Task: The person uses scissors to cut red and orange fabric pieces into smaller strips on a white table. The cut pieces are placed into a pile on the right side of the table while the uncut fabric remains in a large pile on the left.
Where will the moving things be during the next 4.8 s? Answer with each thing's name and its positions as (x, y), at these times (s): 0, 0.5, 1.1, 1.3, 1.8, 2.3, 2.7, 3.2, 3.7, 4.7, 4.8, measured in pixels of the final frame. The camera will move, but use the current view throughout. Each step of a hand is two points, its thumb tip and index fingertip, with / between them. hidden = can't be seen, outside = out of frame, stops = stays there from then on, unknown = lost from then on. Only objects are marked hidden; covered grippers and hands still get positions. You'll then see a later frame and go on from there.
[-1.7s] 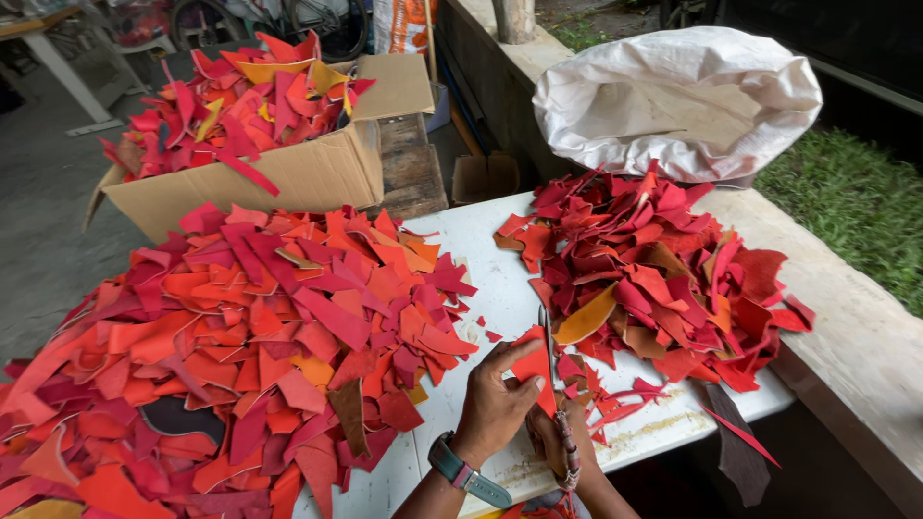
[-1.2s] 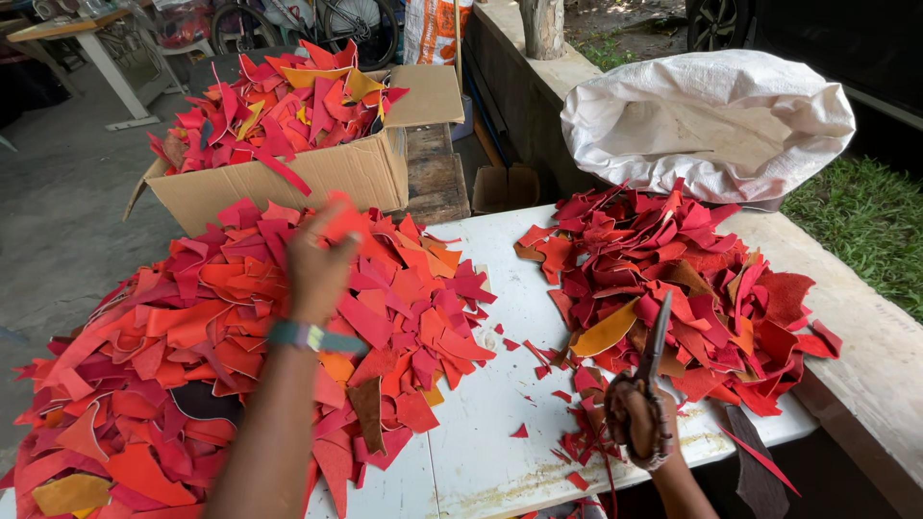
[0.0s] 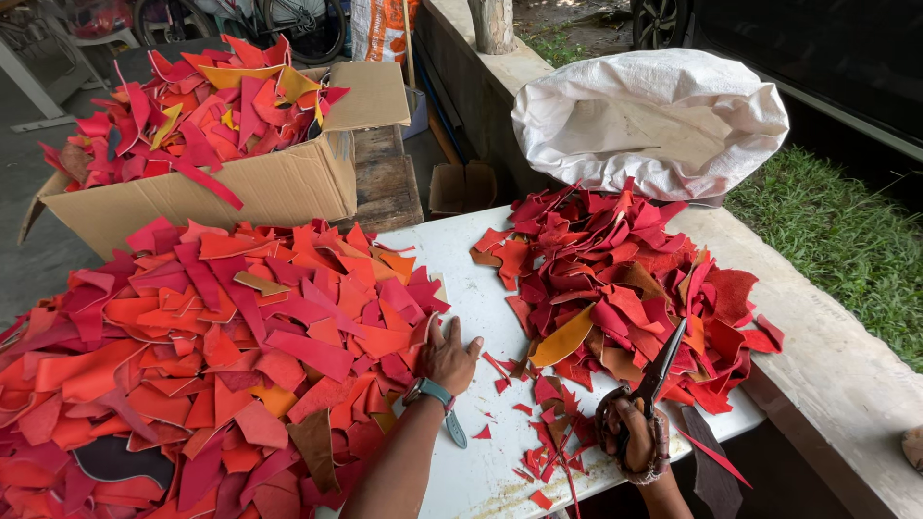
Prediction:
large scissors with wrapped handles: (646, 392) (648, 394) (645, 386) (649, 386) (653, 388) (648, 394) (582, 417) (524, 435) (531, 431) (681, 383) (674, 379)
small tan-brown fabric piece: hidden hidden hidden hidden (561, 404) (525, 413) (502, 369) (499, 359) (508, 376) (342, 320) (342, 320)
bunch of small red fabric trimmings: (548, 428) (548, 428) (548, 437) (549, 451) (554, 466) outside outside outside outside (538, 469) (559, 455)
left hand: (481, 339)/(452, 315) (441, 322)/(444, 315) (523, 420)/(518, 401) (538, 422)/(529, 408) (560, 428)/(554, 419) (520, 415)/(517, 414) (497, 381)/(492, 369) (504, 383)/(500, 356) (516, 404)/(512, 376) (522, 507)/(490, 433) (543, 508)/(520, 432)
right hand: (626, 400)/(617, 421) (625, 398)/(616, 419) (627, 394)/(616, 411) (630, 393)/(619, 411) (628, 395)/(622, 411) (626, 397)/(616, 411) (562, 433)/(563, 441) (508, 451)/(510, 451) (509, 444)/(514, 454) (663, 391)/(654, 410) (660, 386)/(651, 403)

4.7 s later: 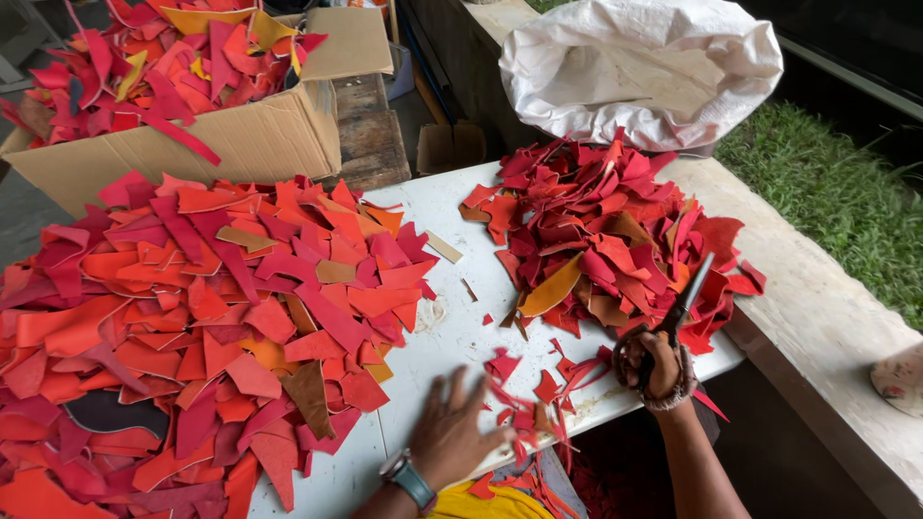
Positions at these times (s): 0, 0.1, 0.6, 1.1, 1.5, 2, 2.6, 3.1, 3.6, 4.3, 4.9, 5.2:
large scissors with wrapped handles: (668, 329) (661, 326) (670, 330) (661, 331) (632, 344) (504, 390) (477, 397) (478, 392) (481, 394) (486, 396) (486, 399) (498, 390)
long mustard-yellow fabric piece: (551, 288) (551, 288) (551, 288) (547, 279) (456, 297) (417, 303) (419, 297) (423, 296) (437, 319) (449, 333) (453, 338) (469, 350)
bunch of small red fabric trimmings: (531, 407) (551, 392) (577, 387) (560, 399) stops
left hand: (514, 446)/(483, 380) (534, 445)/(512, 378) (588, 422)/(570, 372) (529, 290)/(527, 286) (462, 313)/(460, 290) (439, 339)/(419, 287) (437, 337)/(420, 282) (439, 337)/(424, 284) (454, 358)/(444, 305) (463, 368)/(446, 315) (457, 356)/(453, 311) (469, 365)/(466, 322)
right hand: (650, 337)/(641, 355) (647, 332)/(638, 349) (654, 334)/(641, 353) (643, 334)/(632, 354) (611, 351)/(606, 365) (483, 404)/(486, 416) (469, 423)/(463, 416) (468, 413)/(470, 420) (464, 408)/(466, 417) (469, 409)/(471, 411) (466, 402)/(473, 422) (471, 395)/(476, 404)

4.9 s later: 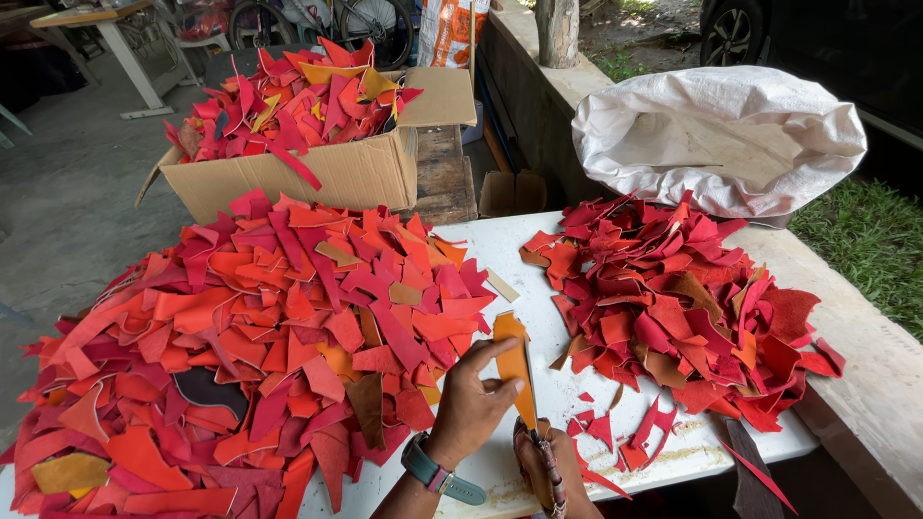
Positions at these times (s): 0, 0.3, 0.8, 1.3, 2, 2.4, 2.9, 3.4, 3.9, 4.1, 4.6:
large scissors with wrapped handles: (537, 434) (549, 425) (563, 421) (617, 438) (625, 457) (684, 436) (723, 375) (719, 373) (724, 369) (723, 373) (697, 389)
long mustard-yellow fabric piece: (513, 365) (527, 379) (542, 398) (561, 403) (572, 415) (383, 260) (339, 245) stops
red-orange wedge-shaped fabric piece: hidden hidden hidden hidden hidden hidden hidden hidden (622, 305) (607, 341) (515, 351)
bunch of small red fabric trimmings: (620, 435) (620, 435) (620, 435) (620, 435) (620, 435) (620, 435) (620, 435) (654, 431) hidden hidden hidden
left hand: (518, 380)/(518, 338) (528, 391)/(529, 350) (546, 406)/(548, 363) (560, 413)/(587, 400) (562, 429)/(576, 425) (387, 273)/(393, 260) (560, 453)/(541, 398) (646, 467)/(628, 410) (636, 331)/(616, 303) (612, 355)/(597, 340) (514, 368)/(506, 328)
right hand: (516, 432)/(521, 454) (522, 427)/(526, 437) (544, 419)/(542, 436) (610, 468)/(604, 462) (609, 480)/(612, 481) (670, 442)/(663, 452) (707, 383)/(698, 402) (701, 381)/(692, 399) (702, 377)/(692, 397) (704, 382)/(693, 400) (674, 397)/(669, 421)

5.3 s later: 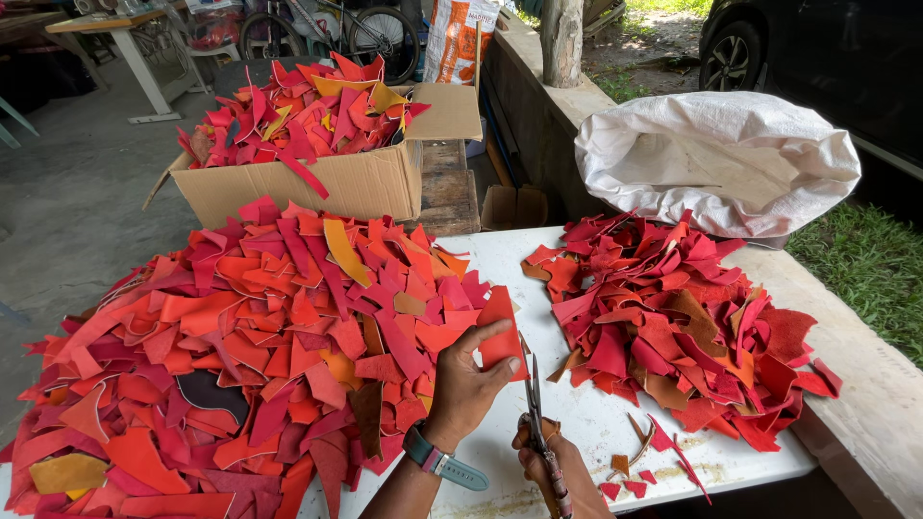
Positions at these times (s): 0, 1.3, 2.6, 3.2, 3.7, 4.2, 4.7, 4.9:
large scissors with wrapped handles: (538, 430) (549, 428) (727, 422) (734, 423) (696, 422) (572, 427) (554, 427) (551, 433)
red-orange wedge-shaped fabric piece: (500, 333) (525, 363) (346, 261) stops
crimson triangular fabric piece: (607, 355) (607, 355) (607, 355) (620, 353) (529, 306) (487, 330) (484, 313) (475, 306)
left hand: (516, 360)/(509, 325) (535, 383)/(535, 351) (550, 391)/(550, 382) (616, 350)/(616, 351) (524, 317)/(507, 266) (493, 337)/(492, 313) (491, 335)/(492, 303) (479, 330)/(480, 303)
right hand: (525, 456)/(517, 444) (529, 436)/(528, 440) (704, 423)/(697, 442) (711, 422)/(705, 445) (667, 420)/(670, 440) (549, 429)/(549, 438) (532, 429)/(534, 449) (534, 438)/(535, 455)

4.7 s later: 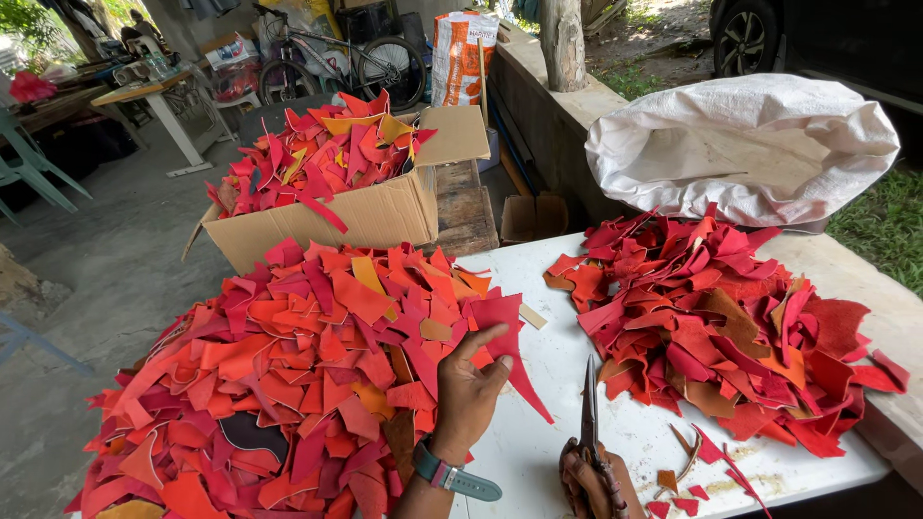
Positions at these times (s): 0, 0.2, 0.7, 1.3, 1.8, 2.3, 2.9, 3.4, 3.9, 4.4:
large scissors with wrapped handles: (590, 447) (589, 452) (562, 466) (552, 453) (558, 455) (559, 455) (574, 444) (600, 442) (597, 450) (746, 421)
crimson triangular fabric piece: (502, 337) (493, 331) (469, 310) (493, 330) (507, 335) (520, 351) (544, 373) (575, 392) (575, 420) (280, 259)
left hand: (512, 359)/(509, 326) (499, 355)/(497, 327) (487, 344)/(475, 308) (512, 372)/(506, 336) (522, 377)/(518, 344) (530, 378)/(525, 354) (554, 398)/(549, 375) (584, 399)/(582, 366) (585, 429)/(583, 399) (362, 285)/(333, 252)
right hand: (568, 451)/(572, 471) (572, 459)/(576, 476) (562, 475)/(547, 458) (545, 479)/(543, 464) (544, 473)/(545, 481) (544, 467)/(543, 469) (555, 455)/(556, 461) (576, 447)/(578, 464) (575, 447)/(576, 466) (720, 432)/(717, 448)

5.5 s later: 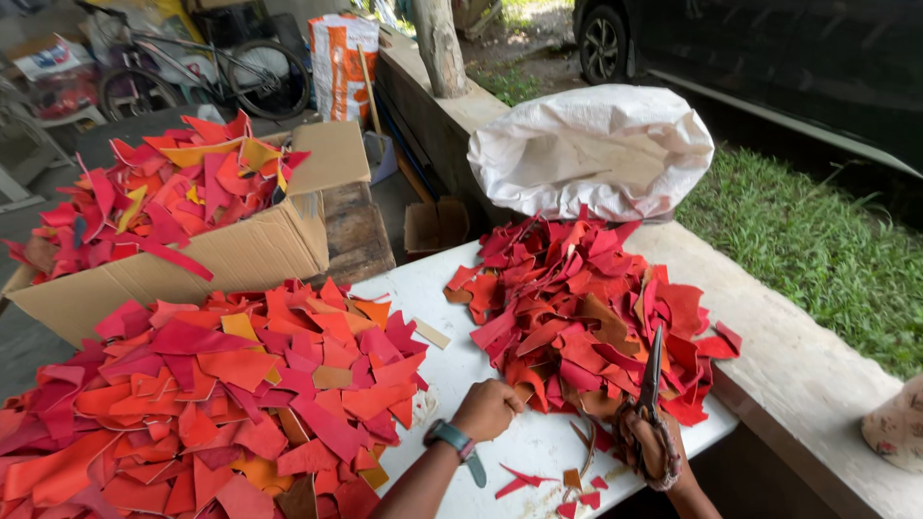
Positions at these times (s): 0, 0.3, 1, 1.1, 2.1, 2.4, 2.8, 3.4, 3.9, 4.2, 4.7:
large scissors with wrapped handles: (648, 407) (648, 412) (647, 408) (645, 409) (503, 404) (498, 427) (495, 423) (493, 418) (476, 427) (450, 465) (449, 466)
orange-red notched fabric piece: hidden (508, 401) (508, 401) (516, 451) (410, 444) (398, 484) (390, 474) (394, 462) (352, 445) (344, 437) (351, 435)
left hand: (509, 407)/(516, 411) (506, 442)/(510, 443) (532, 450)/(525, 436) (522, 467)/(522, 449) (446, 434)/(445, 404) (424, 439)/(424, 397) (417, 422)/(419, 405) (416, 423)/(405, 380) (413, 431)/(392, 367) (402, 415)/(379, 351) (407, 417)/(388, 356)
right hand: (632, 415)/(631, 437) (632, 416)/(631, 436) (629, 415)/(629, 434) (626, 415)/(625, 432) (471, 434)/(465, 425) (469, 465)/(464, 460) (460, 454)/(463, 469) (457, 445)/(458, 457) (456, 447)/(452, 461) (444, 498)/(441, 488) (443, 494)/(440, 491)

